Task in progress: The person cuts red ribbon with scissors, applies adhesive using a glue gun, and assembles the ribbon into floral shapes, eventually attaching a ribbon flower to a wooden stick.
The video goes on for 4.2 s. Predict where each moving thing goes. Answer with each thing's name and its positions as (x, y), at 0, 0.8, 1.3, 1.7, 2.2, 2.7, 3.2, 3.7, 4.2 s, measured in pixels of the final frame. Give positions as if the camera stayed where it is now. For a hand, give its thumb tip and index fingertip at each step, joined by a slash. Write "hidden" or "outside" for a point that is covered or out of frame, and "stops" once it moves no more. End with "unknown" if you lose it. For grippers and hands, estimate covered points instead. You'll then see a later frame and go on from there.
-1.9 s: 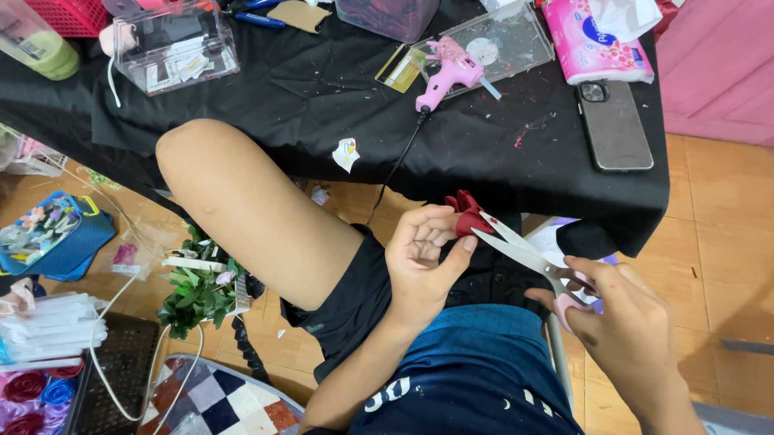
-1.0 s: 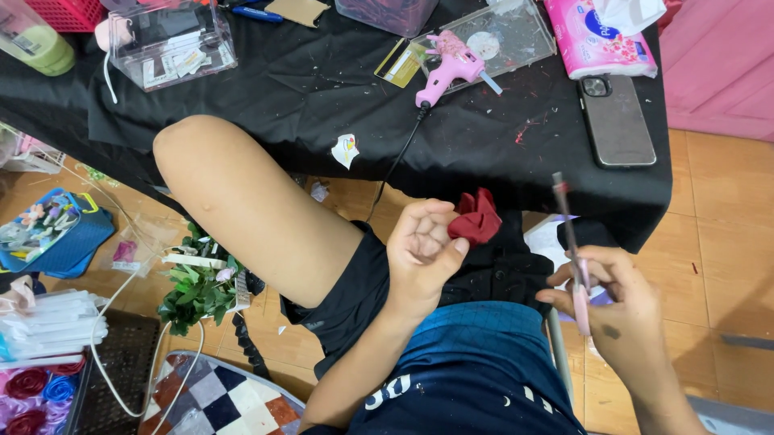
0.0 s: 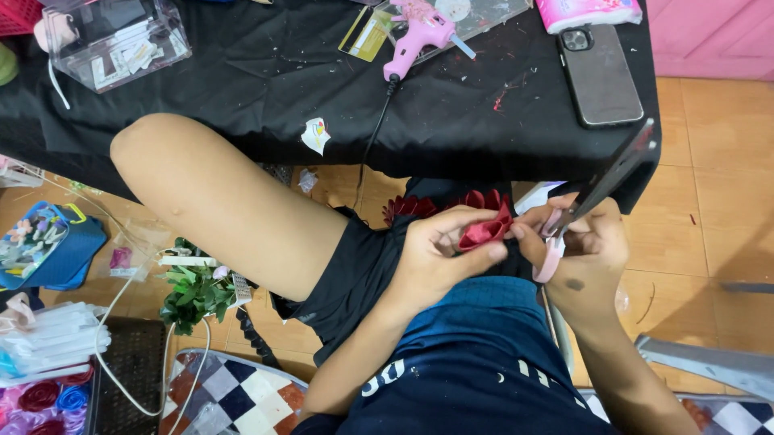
pink-handled scissors: (583, 205) (520, 236) (523, 234) (529, 233) (564, 222) (564, 107) (509, 99) stops
red folded satin ribbon strip: (486, 226) (439, 195) (440, 196) (441, 194) (433, 195) (424, 182) (430, 194) (433, 198) (441, 201)
left hand: (506, 255)/(502, 213) (455, 215)/(455, 199) (457, 216)/(458, 200) (459, 215)/(461, 196) (431, 214)/(443, 208) (386, 183)/(406, 182) (403, 190)/(415, 187) (412, 193)/(422, 189) (420, 197)/(431, 194)
right hand: (510, 231)/(551, 200) (530, 259)/(531, 231) (530, 252)/(537, 230) (530, 249)/(544, 227) (532, 266)/(569, 229) (566, 160)/(608, 122) (532, 114)/(539, 92) (530, 167)/(529, 175) (503, 195)/(509, 201)

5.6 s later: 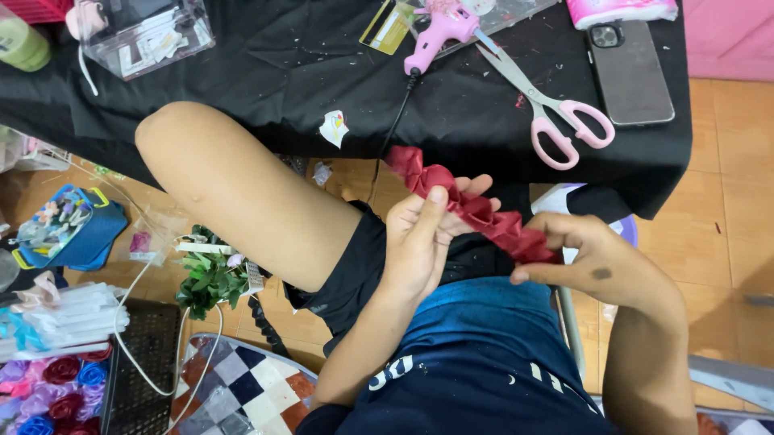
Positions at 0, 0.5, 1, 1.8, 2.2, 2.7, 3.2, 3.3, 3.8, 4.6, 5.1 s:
red folded satin ribbon strip: (474, 210) (595, 250) (665, 272) (626, 252) (623, 239) (592, 261) (629, 218) (631, 213) (607, 219) (608, 224) (615, 223)
pink hot glue gun: (444, 27) (444, 27) (444, 27) (444, 27) (444, 27) (444, 27) outside (415, 2) (573, 222) (573, 216) (565, 212)
left hand: (438, 191)/(467, 182) (469, 191)/(487, 213) (564, 240)/(564, 166) (583, 261)/(586, 262) (536, 230)/(541, 222) (546, 236)/(556, 209) (413, 37)/(409, 4) (415, 48)/(411, 15) (550, 256)/(517, 222) (548, 248)/(516, 217) (541, 244)/(516, 213)

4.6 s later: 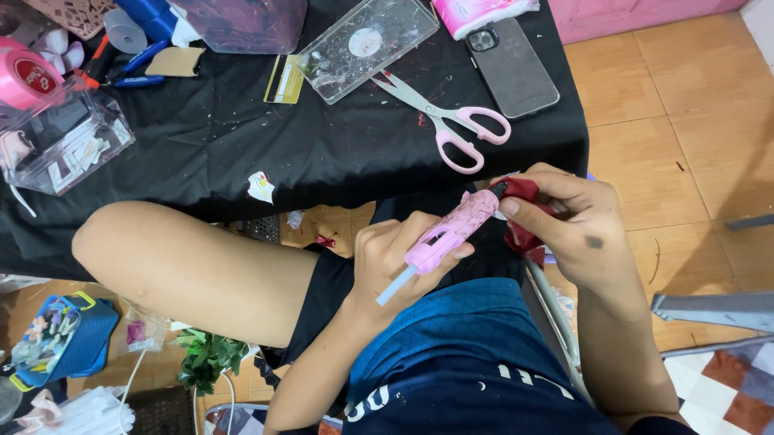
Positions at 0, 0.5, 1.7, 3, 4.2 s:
red folded satin ribbon strip: (522, 211) (531, 208) (525, 235) (523, 218) (528, 219)
pink hot glue gun: (455, 227) (447, 226) (436, 214) (445, 252) (463, 255)
left hand: (470, 252)/(439, 227) (463, 249)/(439, 223) (438, 234)/(437, 243) (462, 271)/(437, 248) (485, 275)/(456, 244)
right hand: (502, 205)/(494, 189) (518, 197)/(509, 180) (515, 212)/(505, 234) (523, 188)/(494, 205) (527, 187)/(500, 200)

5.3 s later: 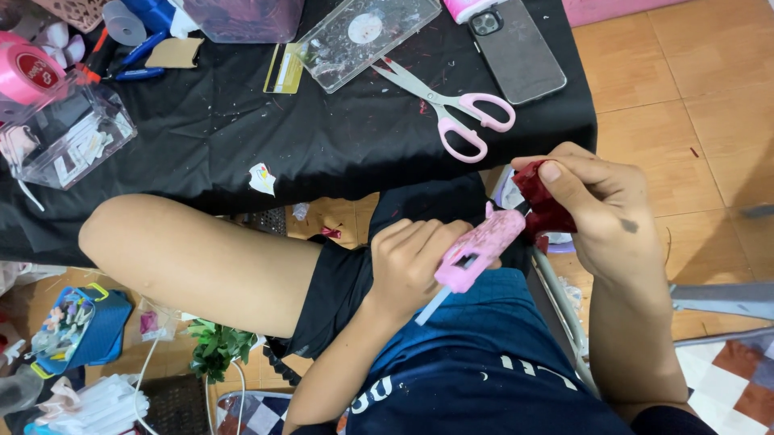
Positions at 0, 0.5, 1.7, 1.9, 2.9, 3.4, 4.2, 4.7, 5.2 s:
red folded satin ribbon strip: (542, 199) (554, 199) (461, 139) (464, 148) hidden hidden (527, 181) (520, 223) (484, 228)
pink hot glue gun: (480, 248) (352, 63) (356, 51) stops
thin wooden stick: hidden hidden hidden hidden hidden hidden outside (329, 218) (403, 242)
left hand: (502, 260)/(466, 234) (339, 95)/(326, 79) unknown
right hand: (544, 166)/(519, 166) (562, 162)/(535, 160) (451, 110)/(425, 141) (461, 121)/(433, 141) unknown

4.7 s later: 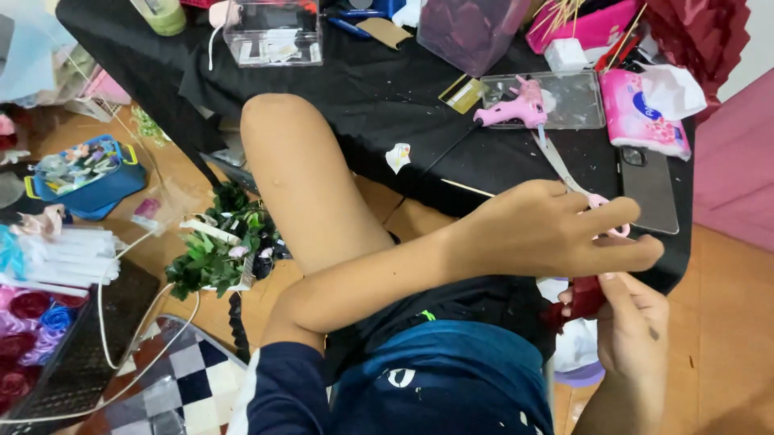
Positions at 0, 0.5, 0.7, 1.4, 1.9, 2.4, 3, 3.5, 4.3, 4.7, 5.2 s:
red folded satin ribbon strip: (582, 300) (557, 284) (559, 287) (562, 295) (563, 296) (563, 290) (559, 284) (562, 289) (567, 303) (567, 300) (565, 288)
thin wooden stick: (490, 195) (500, 253) (524, 267) (530, 271) (534, 274) (514, 279) (520, 278) (520, 283) (524, 295) (521, 302) (521, 284)
left hand: (598, 212)/(623, 243) (522, 267)/(525, 257) (519, 266)/(539, 272) (524, 272)/(544, 272) (528, 274)/(547, 270) (513, 278)/(541, 260) (520, 284)/(539, 259) (527, 286)/(535, 275) (539, 294)/(499, 297) (548, 317)/(524, 305) (527, 286)/(539, 286)
right hand: (606, 270)/(580, 275) (586, 267)/(563, 263) (574, 267)/(553, 263) (570, 268)/(548, 266) (581, 270)/(557, 266) (576, 277)/(558, 255) (561, 291)/(556, 270) (562, 291)/(555, 276) (555, 301)/(553, 276) (547, 295)/(553, 283) (538, 308)/(556, 255)

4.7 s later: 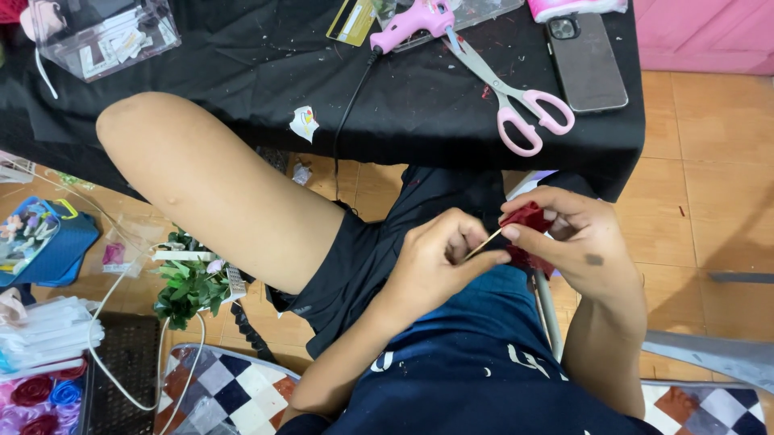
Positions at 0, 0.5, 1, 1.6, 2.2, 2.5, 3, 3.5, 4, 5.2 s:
red folded satin ribbon strip: (525, 230) (517, 219) (526, 230) (533, 224) (523, 249) (512, 250) (520, 243) (515, 195) (491, 218) (474, 257)
thin wooden stick: (475, 250) (469, 233) (462, 239) (470, 229) (479, 233) (472, 229) (477, 235) (430, 200) (440, 211) hidden
left hand: (507, 257)/(479, 253) (474, 234)/(488, 228) (490, 238)/(490, 235) (472, 232)/(478, 228) (478, 236)/(483, 228) (478, 232)/(486, 225) (478, 239)/(485, 236) (428, 210)/(444, 183) (435, 222)/(452, 197) (477, 257)/(473, 236)
right hand: (504, 231)/(507, 216) (496, 250)/(500, 187) (495, 245)/(498, 225) (503, 253)/(503, 215) (502, 265)/(504, 227) (495, 261)/(489, 228) (492, 258)/(501, 222) (532, 237)/(534, 226) (500, 246)/(521, 175) (508, 245)/(521, 258)

